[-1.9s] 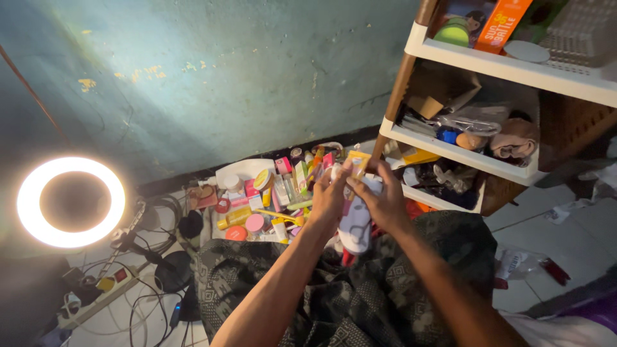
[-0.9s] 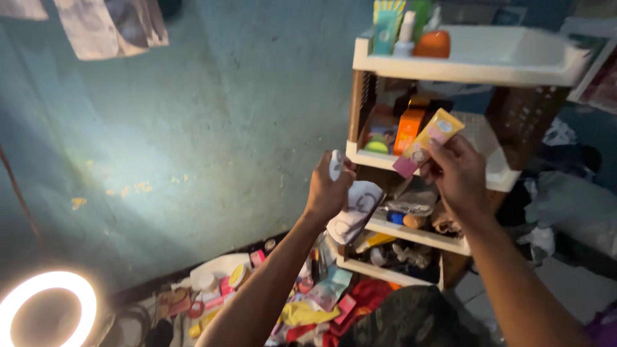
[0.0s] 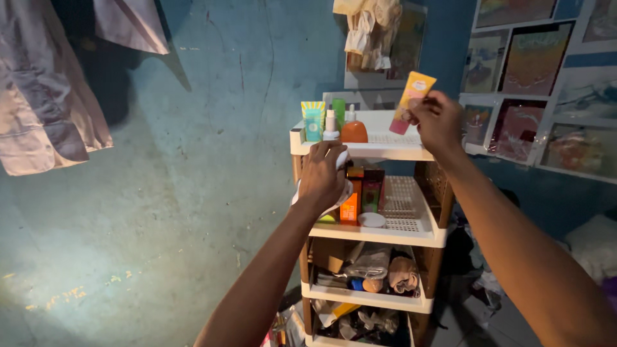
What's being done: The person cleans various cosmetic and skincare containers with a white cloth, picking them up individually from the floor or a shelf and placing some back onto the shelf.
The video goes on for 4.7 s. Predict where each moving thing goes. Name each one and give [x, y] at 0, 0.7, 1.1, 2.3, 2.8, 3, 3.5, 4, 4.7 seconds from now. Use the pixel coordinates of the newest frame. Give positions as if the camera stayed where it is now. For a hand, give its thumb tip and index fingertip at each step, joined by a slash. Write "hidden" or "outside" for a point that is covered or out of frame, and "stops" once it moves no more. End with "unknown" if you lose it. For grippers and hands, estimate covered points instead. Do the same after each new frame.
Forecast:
white patterned cloth: [337, 188] [335, 186] [335, 191] [298, 296] outside outside outside outside outside
yellow tube with pink cap: [412, 102] [369, 117] [367, 117] [360, 117] hidden hidden hidden hidden hidden
left hand: [338, 171]/[345, 149] [339, 165]/[345, 143] [340, 166]/[346, 146] [285, 242]/[291, 242] [245, 326]/[253, 337] outside outside outside outside
right hand: [413, 103]/[414, 102] [369, 126]/[374, 129] [371, 127]/[375, 114] [303, 269]/[300, 253] outside outside outside outside/[298, 343] outside

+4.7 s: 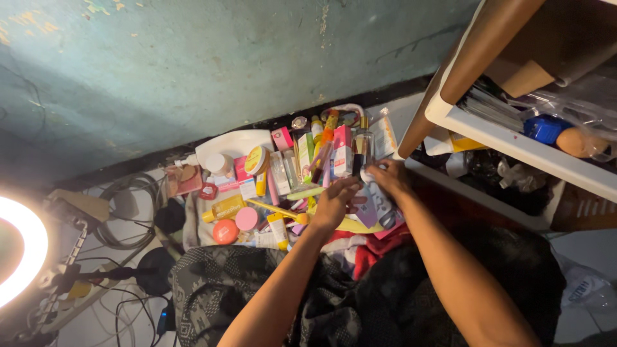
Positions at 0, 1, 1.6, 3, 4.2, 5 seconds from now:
white patterned cloth: [379, 200] [399, 248] [383, 335] [403, 304] outside outside
clear perfume bottle with gold cap: [362, 204] [358, 181] [320, 238] [358, 266] [340, 256] [335, 296]
left hand: [352, 187]/[358, 180] [333, 178]/[349, 180] [292, 218]/[335, 213] [327, 234]/[364, 236] [316, 233]/[338, 215] [324, 248]/[374, 268]
right hand: [368, 169]/[374, 167] [378, 198]/[371, 198] [344, 281]/[341, 259] [379, 279]/[374, 258] [346, 341]/[344, 318] [346, 339]/[347, 308]

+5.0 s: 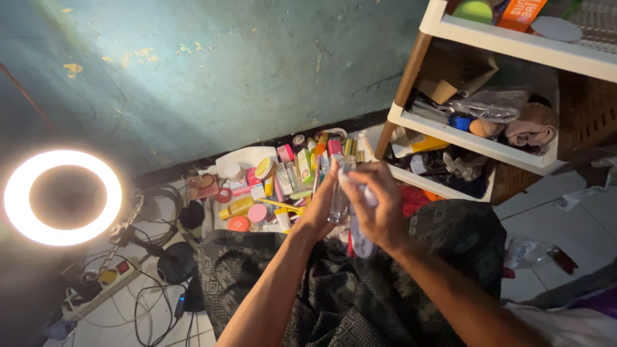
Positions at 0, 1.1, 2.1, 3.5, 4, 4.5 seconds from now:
white patterned cloth: [361, 220] [376, 206] [368, 212] [367, 203] [378, 194] [377, 219]
clear perfume bottle with gold cap: [339, 191] [346, 186] [342, 186] [342, 179] [347, 180] [326, 175]
left hand: [332, 160]/[360, 175] [332, 156]/[361, 171] [332, 155]/[346, 163] [324, 153]/[353, 159] [329, 154]/[355, 154] [306, 144]/[329, 150]
right hand: [348, 184]/[347, 178] [359, 166]/[358, 155] [359, 175]/[359, 172] [356, 162]/[357, 153] [361, 160]/[361, 149] [361, 185]/[359, 172]

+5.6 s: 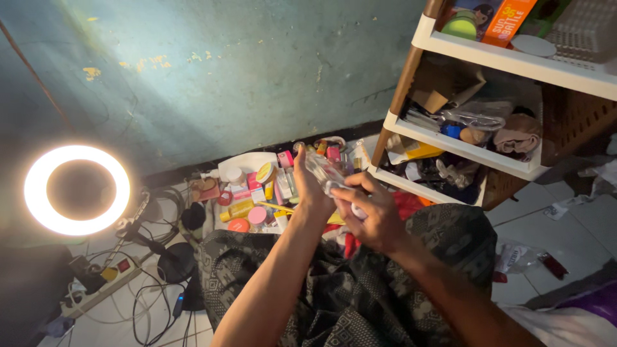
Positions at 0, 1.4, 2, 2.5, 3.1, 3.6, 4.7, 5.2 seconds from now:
white patterned cloth: [355, 209] [376, 199] [359, 226] [373, 207] [373, 212] [380, 211] [457, 2] outside
clear perfume bottle with gold cap: [324, 173] [347, 180] [331, 176] [345, 182] [347, 180] [362, 160] outside outside
left hand: [299, 147]/[325, 153] [325, 155]/[342, 151] [310, 149]/[329, 150] [330, 157]/[348, 160] [327, 153]/[344, 147] [336, 131]/[355, 130] outside outside
right hand: [338, 203]/[335, 191] [356, 155]/[355, 146] [350, 186]/[348, 180] [358, 159]/[359, 149] [357, 162]/[358, 154] [356, 157]/[357, 156] outside outside

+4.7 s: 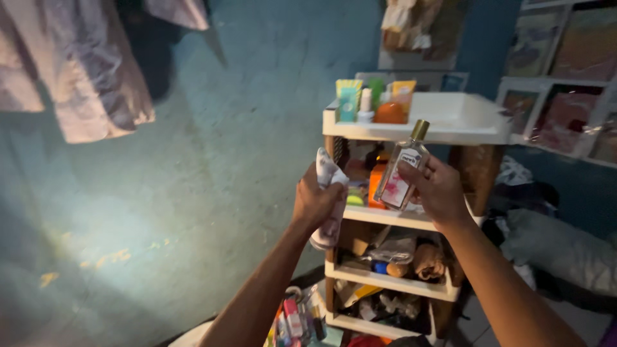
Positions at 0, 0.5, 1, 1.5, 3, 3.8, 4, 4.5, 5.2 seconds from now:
white patterned cloth: [330, 200] [366, 192] [385, 202] [393, 205] [390, 214] stops
clear perfume bottle with gold cap: [402, 172] [431, 179] [442, 185] [439, 181] [423, 177] stops
left hand: [338, 186]/[332, 174] [381, 179]/[375, 166] [400, 199]/[391, 190] [405, 206]/[395, 192] [402, 202]/[386, 190] stops
right hand: [402, 167]/[401, 165] [431, 177]/[431, 171] [441, 186]/[458, 172] [439, 180]/[452, 170] [425, 181]/[438, 173] [423, 186]/[427, 184] [418, 189]/[423, 190] [418, 184]/[423, 186] [416, 186]/[418, 185]

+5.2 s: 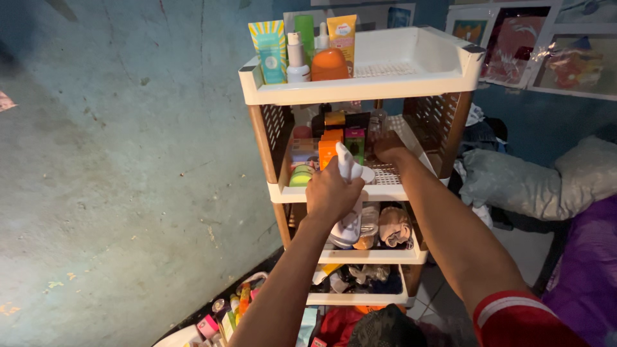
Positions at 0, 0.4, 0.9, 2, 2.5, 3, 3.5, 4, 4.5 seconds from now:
white patterned cloth: [348, 198] [348, 197] [348, 197] [346, 199] [347, 195] [309, 265] outside outside outside
left hand: [359, 181]/[343, 166] [359, 180]/[343, 165] [360, 182]/[342, 166] [358, 181]/[342, 167] [358, 179]/[341, 163] [298, 235]/[303, 234] outside outside outside
right hand: [372, 145]/[374, 143] [368, 143]/[362, 146] [372, 146]/[369, 146] [381, 150]/[389, 147] [385, 134]/[387, 133] [326, 227]/[326, 217] outside outside outside

